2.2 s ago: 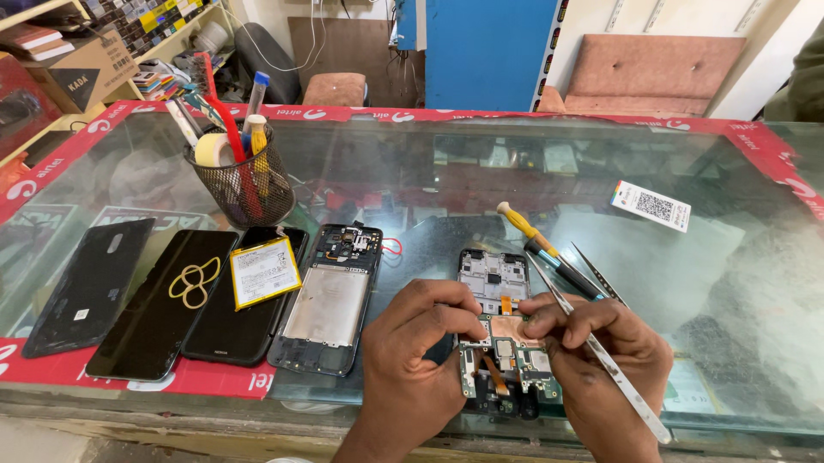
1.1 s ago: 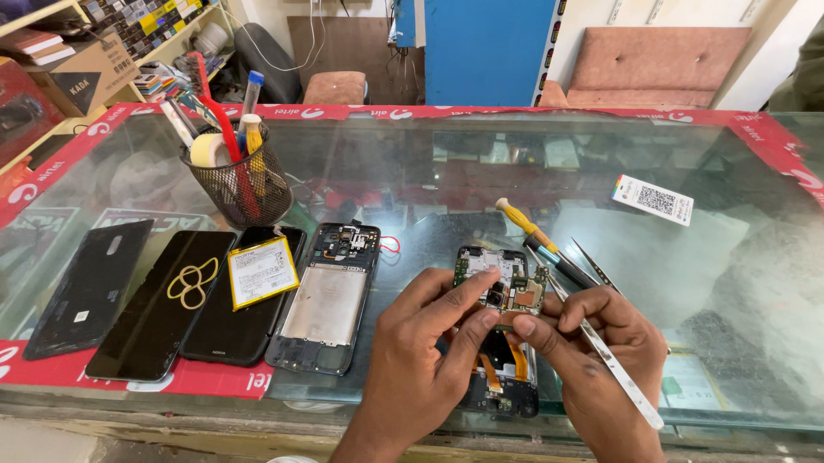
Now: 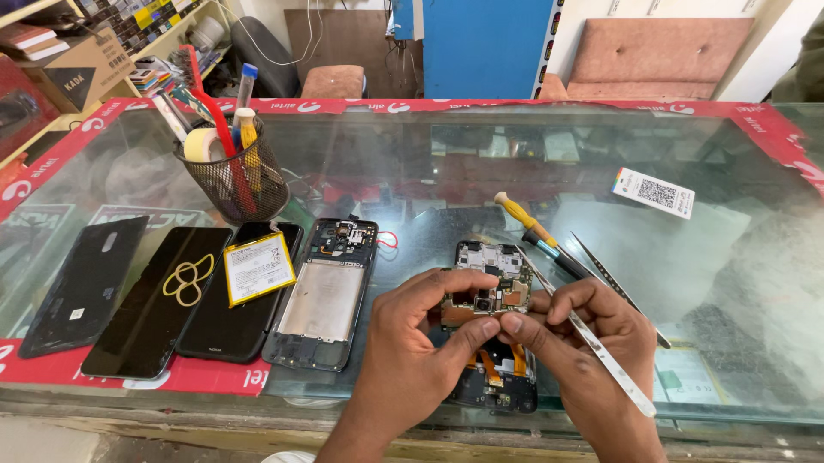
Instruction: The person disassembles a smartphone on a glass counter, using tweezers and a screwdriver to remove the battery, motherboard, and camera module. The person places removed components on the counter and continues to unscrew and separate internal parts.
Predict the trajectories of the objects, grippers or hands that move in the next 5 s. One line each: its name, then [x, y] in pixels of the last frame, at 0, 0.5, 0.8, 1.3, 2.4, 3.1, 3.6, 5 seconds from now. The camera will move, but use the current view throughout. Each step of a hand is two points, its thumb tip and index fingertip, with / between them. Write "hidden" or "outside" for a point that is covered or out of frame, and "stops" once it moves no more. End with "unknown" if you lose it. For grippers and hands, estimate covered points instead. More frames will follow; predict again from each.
green motherboard with copper foil: [487, 302] [486, 305] [491, 311] [486, 301] [508, 346] [505, 313] [501, 308] [499, 302]
small dual camera module: [483, 301] [483, 302] [483, 310] [484, 299] [498, 331] [497, 314] [494, 304] [498, 297]
left hand: [496, 322]/[493, 282] [491, 316]/[485, 289] [489, 320]/[483, 295] [492, 313]/[471, 267] [483, 344]/[495, 333] [489, 328]/[463, 279] [479, 317]/[439, 278] [483, 311]/[458, 274]
right hand: [520, 315]/[551, 319] [520, 320]/[550, 326] [522, 326]/[549, 332] [518, 320]/[549, 325] [550, 324]/[567, 334] [527, 322]/[561, 321] [519, 323]/[553, 321] [509, 324]/[532, 310]

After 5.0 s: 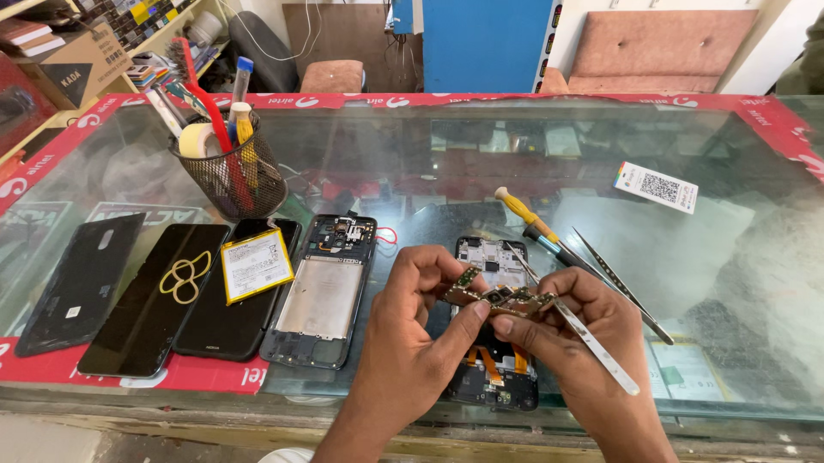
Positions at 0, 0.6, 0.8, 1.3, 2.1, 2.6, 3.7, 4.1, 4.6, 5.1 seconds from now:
green motherboard with copper foil: [500, 298] [494, 289] [494, 284] [485, 280] [480, 285] [470, 272] [468, 284] stops
silver tweezers: [578, 328] [576, 325] [579, 322] [567, 314] [571, 314] [598, 293] [593, 313] [592, 300] [590, 289] [596, 297]
small dual camera module: [498, 293] [495, 285] [494, 280] [486, 278] [484, 286] [467, 271] [469, 283] stops
left hand: [483, 308]/[458, 271] [483, 301]/[447, 259] [480, 296]/[444, 256] [475, 293]/[438, 256] [483, 310]/[483, 272] [468, 288]/[463, 259] [469, 300]/[462, 273] [470, 305]/[464, 277] [468, 301]/[463, 273] [472, 301]/[472, 271]
right hand: [510, 320]/[533, 306] [509, 318]/[511, 303] [510, 309]/[500, 297] [505, 300]/[495, 295] [511, 296]/[502, 281] [580, 276]/[562, 254] [520, 297]/[516, 283] [526, 285]/[519, 281] [526, 285]/[519, 284] [527, 282]/[523, 277]

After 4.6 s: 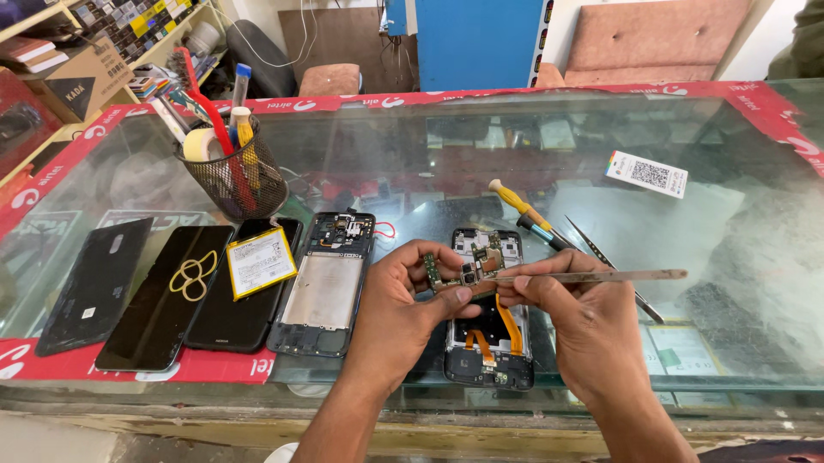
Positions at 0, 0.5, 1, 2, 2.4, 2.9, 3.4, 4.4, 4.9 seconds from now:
green motherboard with copper foil: [466, 273] [468, 275] [468, 275] [466, 277] [467, 273] [471, 269] [470, 268] [465, 265] [502, 251]
silver tweezers: [586, 277] [592, 283] [593, 297] [585, 277] [596, 305] [585, 314] [591, 319] [587, 271] [615, 309]
small dual camera module: [469, 273] [470, 274] [472, 274] [470, 275] [470, 274] hidden hidden [478, 299] [478, 299]
left hand: [468, 292]/[462, 265] [471, 292]/[470, 263] [472, 295]/[472, 267] [471, 297]/[471, 271] [470, 294]/[471, 268] [463, 281]/[472, 266] [459, 282]/[473, 269] [464, 278]/[453, 240] [450, 287]/[454, 255]
right hand: [524, 275]/[518, 274] [525, 272]/[520, 267] [517, 278]/[518, 271] [521, 274]/[520, 268] [520, 286]/[522, 273] [516, 292]/[515, 275] [514, 293]/[513, 278] [557, 256]/[535, 245] [543, 264]/[560, 263]

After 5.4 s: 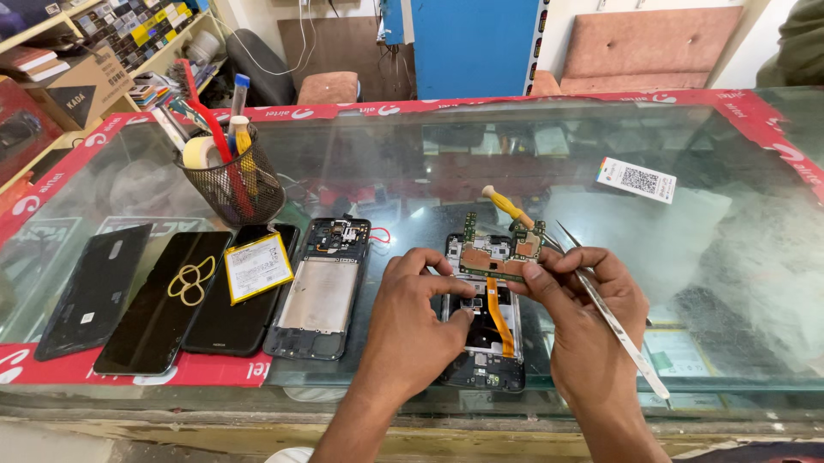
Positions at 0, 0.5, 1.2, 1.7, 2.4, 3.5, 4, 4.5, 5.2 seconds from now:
small dual camera module: [471, 304] [470, 305] [463, 303] [445, 272] [440, 265] [438, 276] [449, 274] [452, 274] [434, 275]
left hand: [468, 314]/[471, 295] [468, 317]/[470, 301] [465, 306]/[463, 303] [435, 267]/[438, 264] [440, 276]/[429, 252] [452, 291]/[445, 267] [453, 287]/[443, 264] [455, 287]/[447, 263] [441, 284]/[433, 267]

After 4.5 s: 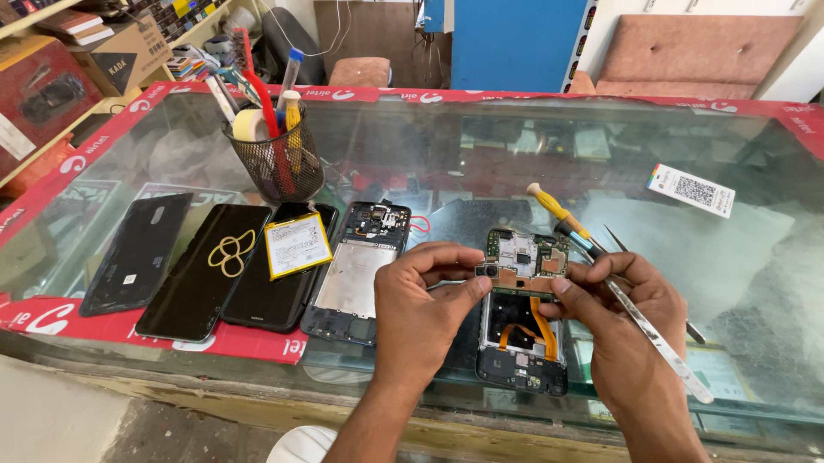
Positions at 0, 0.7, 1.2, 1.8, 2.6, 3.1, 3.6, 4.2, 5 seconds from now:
silver tweezers: [639, 318] [638, 318] [635, 319] [634, 319] [633, 318] [632, 316] [636, 301] [620, 310] [639, 320]
small dual camera module: [487, 270] [467, 270] [467, 268] [468, 268] [468, 267] [473, 268] [419, 282] [366, 258] [368, 259]
left hand: [486, 283]/[479, 258] [471, 279]/[465, 261] [472, 274]/[460, 258] [473, 276]/[458, 257] [472, 275]/[455, 254] [478, 278]/[459, 251] [425, 291]/[417, 265] [374, 263]/[360, 236] [494, 276]/[481, 249]

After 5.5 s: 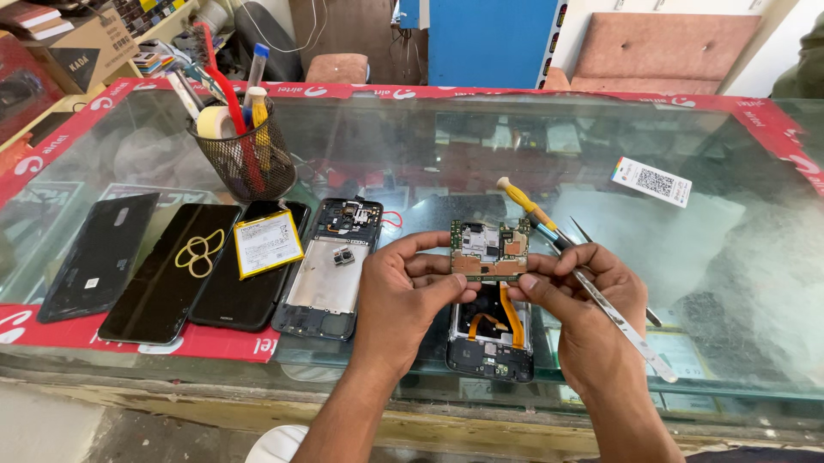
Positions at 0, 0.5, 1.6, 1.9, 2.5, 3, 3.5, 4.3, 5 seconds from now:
green motherboard with copper foil: [489, 255] [489, 255] [493, 262] [495, 259] [494, 256] [494, 254] [494, 253] [489, 284] [491, 257]
silver tweezers: [608, 306] [608, 306] [606, 309] [610, 313] [609, 315] [607, 313] [609, 316] [608, 311] [610, 323]
left hand: [461, 277]/[456, 237] [463, 277]/[462, 242] [446, 272]/[465, 244] [464, 274]/[462, 231] [461, 271]/[454, 234] [457, 268]/[463, 230] [460, 272]/[457, 227] [455, 270]/[467, 260] [453, 264]/[451, 243]

